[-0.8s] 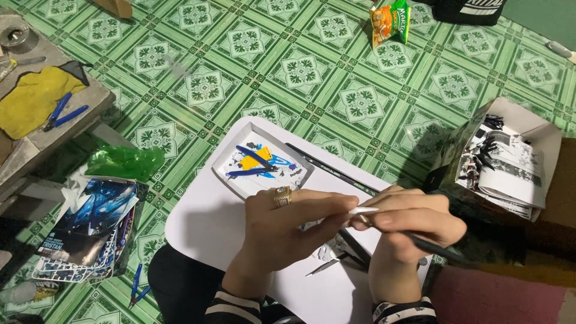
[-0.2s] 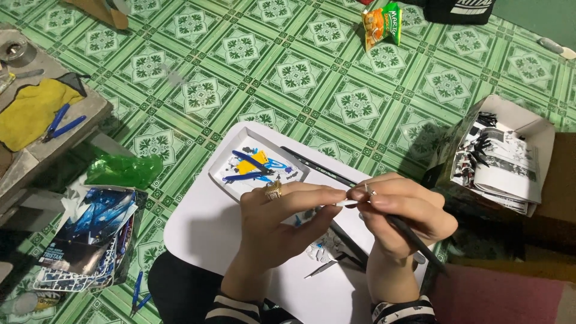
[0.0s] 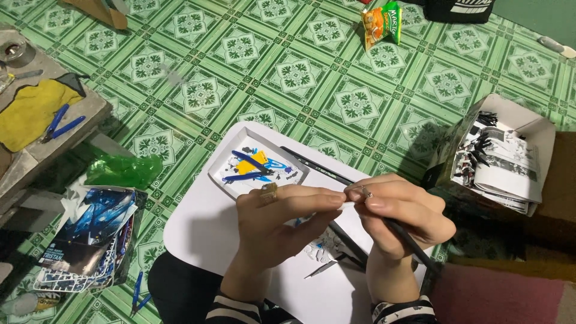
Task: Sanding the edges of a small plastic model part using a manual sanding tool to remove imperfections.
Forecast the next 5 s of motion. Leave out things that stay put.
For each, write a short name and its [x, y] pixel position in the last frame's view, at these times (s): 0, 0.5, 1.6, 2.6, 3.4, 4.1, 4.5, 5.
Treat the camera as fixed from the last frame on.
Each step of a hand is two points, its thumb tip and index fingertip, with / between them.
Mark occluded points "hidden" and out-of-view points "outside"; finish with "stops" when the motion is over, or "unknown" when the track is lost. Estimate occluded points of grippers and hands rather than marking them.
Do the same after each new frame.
small white plastic model part: [347, 203] [343, 201] [344, 208] [351, 204] [348, 204] [326, 198] [327, 193] [313, 182]
black-handled hobby knife: [407, 238] [414, 246] [412, 242] [421, 233] [417, 235] [399, 229] [391, 240] [391, 233]
left hand: [339, 211]/[336, 203] [333, 213]/[329, 203] [336, 220]/[331, 211] [339, 212]/[343, 207] [340, 217]/[334, 201] [327, 198]/[325, 191] [321, 193]/[327, 184] [317, 185]/[313, 179]
right hand: [362, 209]/[373, 204] [371, 223]/[378, 209] [379, 227]/[378, 213] [358, 207]/[371, 200] [361, 208]/[373, 202] [356, 196]/[350, 187] [352, 198]/[345, 187] [364, 209]/[374, 183]

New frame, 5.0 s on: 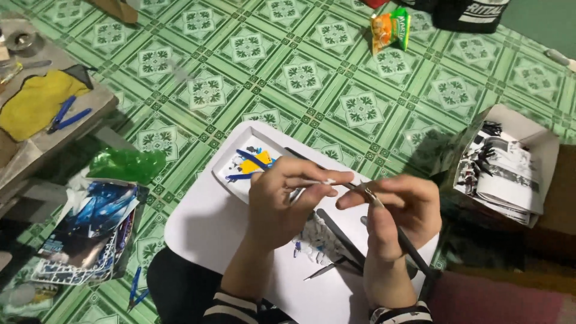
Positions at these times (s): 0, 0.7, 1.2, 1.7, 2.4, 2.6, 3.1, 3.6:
small white plastic model part: [326, 183] [351, 198] [352, 198] [355, 197] [361, 200] [359, 195] [362, 199] [362, 204]
black-handled hobby knife: [401, 237] [415, 247] [405, 249] [404, 248] [413, 236] [415, 238] [419, 237] [413, 241]
left hand: [330, 186]/[325, 180] [350, 211]/[345, 193] [350, 209]/[346, 194] [349, 212]/[347, 197] [353, 207]/[356, 192] [351, 205]/[350, 193] [348, 207]/[348, 201] [357, 208]/[358, 199]
right hand: [376, 212]/[386, 187] [382, 227]/[376, 207] [375, 224]/[371, 207] [379, 231]/[372, 208] [369, 197]/[387, 189] [367, 198]/[388, 189] [367, 203]/[386, 194] [366, 207]/[382, 207]

